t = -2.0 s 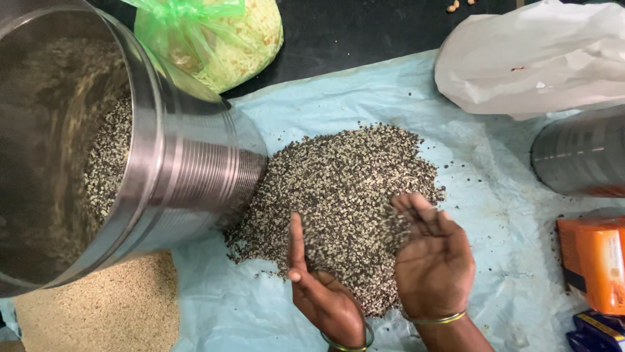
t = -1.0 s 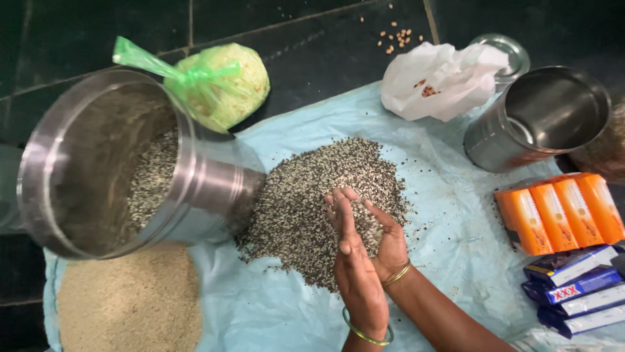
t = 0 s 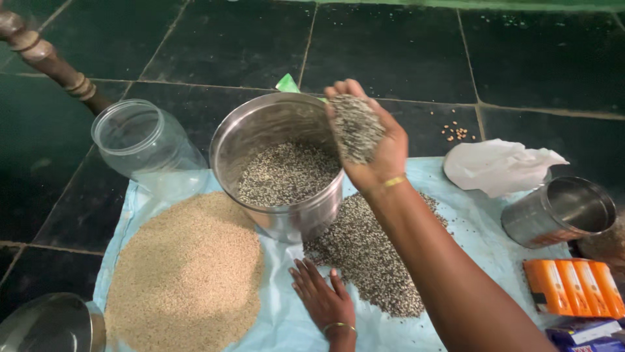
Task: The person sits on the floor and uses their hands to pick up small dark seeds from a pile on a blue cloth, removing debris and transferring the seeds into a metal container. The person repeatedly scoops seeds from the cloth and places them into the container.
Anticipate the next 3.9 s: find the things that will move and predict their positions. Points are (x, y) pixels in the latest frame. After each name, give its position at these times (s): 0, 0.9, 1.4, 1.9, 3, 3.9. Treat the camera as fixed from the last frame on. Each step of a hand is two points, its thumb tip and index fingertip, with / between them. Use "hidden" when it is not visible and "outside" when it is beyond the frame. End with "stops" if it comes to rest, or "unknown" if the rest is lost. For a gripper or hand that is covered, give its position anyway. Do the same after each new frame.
black and white seeds: (355, 127) (384, 245) (384, 245) (384, 245) (384, 237) (374, 247)
left hand: (331, 270)/(303, 259) (339, 261)/(299, 253) (337, 267)/(300, 255) (345, 258)/(309, 249) (338, 260)/(334, 237) (339, 242)/(350, 240)
right hand: (372, 102)/(352, 83) (441, 231)/(423, 226) (442, 236)/(433, 237) (445, 236)/(435, 231) (384, 284)/(370, 294) (384, 284)/(359, 284)

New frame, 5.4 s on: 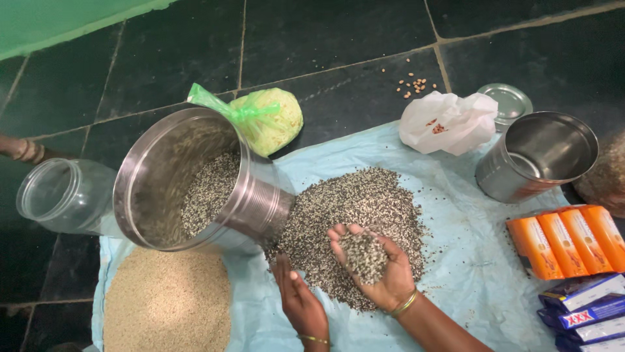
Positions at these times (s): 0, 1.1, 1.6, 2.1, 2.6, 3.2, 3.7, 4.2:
black and white seeds: (363, 254) (348, 157) (358, 229) (358, 229) (358, 229) (350, 234) (355, 233) (357, 231)
left hand: (292, 272)/(283, 255) (332, 260)/(299, 253) (332, 252)/(300, 247) (329, 256)/(297, 250) (333, 258)/(301, 251) (335, 264)/(306, 253) stops
right hand: (375, 233)/(351, 225) (317, 152)/(300, 127) (166, 154)/(165, 159) (343, 206)/(342, 191) (437, 223)/(434, 207) (389, 222)/(409, 196) (424, 200)/(421, 193) (422, 201)/(430, 185)

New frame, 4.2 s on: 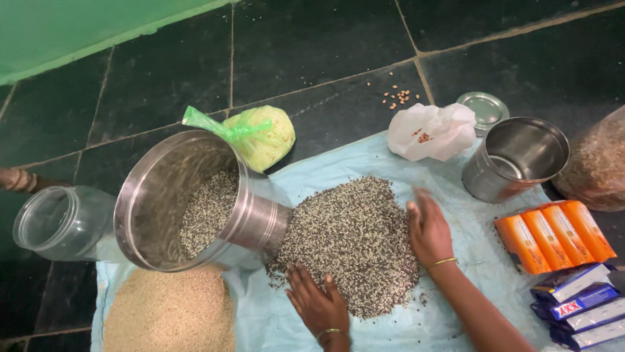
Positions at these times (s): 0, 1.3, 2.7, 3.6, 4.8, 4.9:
left hand: (327, 274)/(295, 264) (327, 270)/(296, 260) (330, 273)/(301, 262) (327, 274)/(298, 263) (344, 258)/(310, 253) (350, 254)/(316, 247)
right hand: (410, 207)/(417, 191) (416, 257)/(453, 234) (391, 266)/(406, 294) (369, 329)/(371, 336) (416, 239)/(402, 235) (420, 235)/(406, 231)

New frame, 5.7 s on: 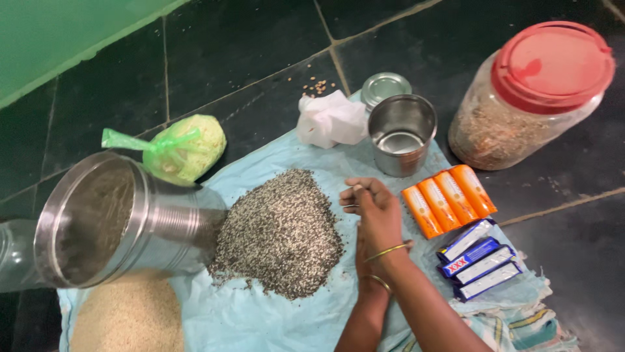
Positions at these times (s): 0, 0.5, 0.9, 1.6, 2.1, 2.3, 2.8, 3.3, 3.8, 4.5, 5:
large steel container: (125, 223) (125, 223) (125, 223) (125, 223) (125, 223) (125, 223) (123, 206) (111, 206) (114, 200) (128, 195) (129, 192)
black and white seeds: (278, 233) (278, 233) (278, 233) (278, 233) (278, 233) (278, 233) (278, 233) (278, 233) (278, 233) (276, 227) (249, 237)
left hand: (405, 244)/(392, 223) (354, 257)/(348, 249) (289, 232)/(281, 203) (154, 247)/(163, 208) (165, 296)/(167, 271) (147, 301)/(153, 278) (106, 247)/(89, 233) (81, 248)/(67, 252) (77, 212)/(47, 216) (97, 207)/(80, 204) (92, 202)/(78, 197)
right hand: (361, 189)/(350, 184) (332, 205)/(321, 203) (316, 216)/(306, 214) (325, 218)/(324, 216) (301, 223)/(294, 212) (300, 229)/(291, 217) (234, 227)/(219, 222) (212, 293)/(199, 282) (216, 245)/(222, 234) (249, 228)/(248, 218) (235, 283)/(224, 254)

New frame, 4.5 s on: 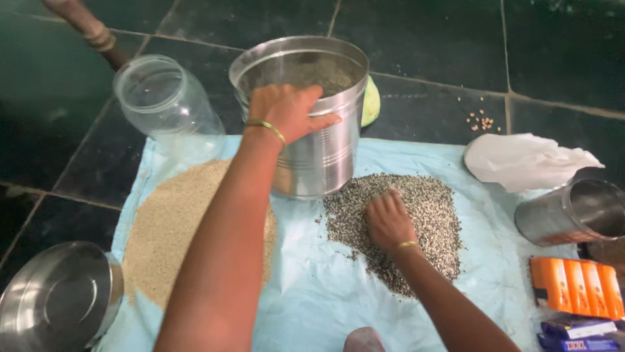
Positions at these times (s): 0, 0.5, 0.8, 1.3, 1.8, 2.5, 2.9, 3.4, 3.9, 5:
large steel container: (305, 117) (306, 115) (322, 110) (325, 117) (329, 107) (325, 113) (326, 114) (324, 113) (325, 112) (304, 116)
black and white seeds: (400, 227) (398, 222) (398, 222) (398, 222) (394, 215) (406, 223) stops
left hand: (337, 117)/(310, 103) (337, 111)/(309, 95) (346, 104)/(318, 81) (348, 98)/(322, 79) (348, 100)/(321, 78) (346, 100)/(315, 87) (350, 102)/(317, 85) (340, 93)/(314, 72) (346, 94)/(320, 72) (335, 149)/(306, 139)
right hand: (376, 212)/(375, 204) (359, 253)/(363, 223) (284, 280)/(293, 239) (293, 216)/(312, 188) (403, 185)/(405, 175) (298, 247)/(304, 210) (293, 231)/(303, 201) (295, 203)/(308, 179) (321, 181)/(338, 154) (424, 277)/(420, 259)

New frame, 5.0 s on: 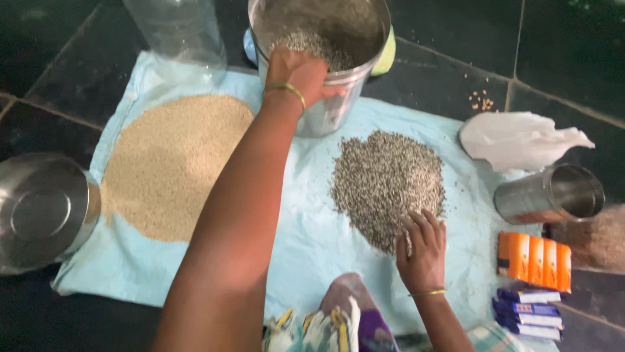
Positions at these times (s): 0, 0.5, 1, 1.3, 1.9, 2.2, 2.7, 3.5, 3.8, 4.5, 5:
large steel container: (318, 57) (318, 87) (317, 110) (327, 49) (331, 59) stops
black and white seeds: (389, 188) (389, 188) (389, 188) (389, 188) (389, 188) (389, 188) (389, 188) (396, 184) (397, 181) (430, 84) (390, 183)
right hand: (402, 233)/(402, 216) (401, 244)/(404, 229) (408, 251)/(412, 240) (400, 249)/(403, 238) (406, 257)/(408, 244) (414, 265)/(416, 252) (394, 240)/(381, 232) (397, 201)/(393, 193) (431, 187)/(411, 170) (453, 65)/(453, 55) outside/(361, 19)

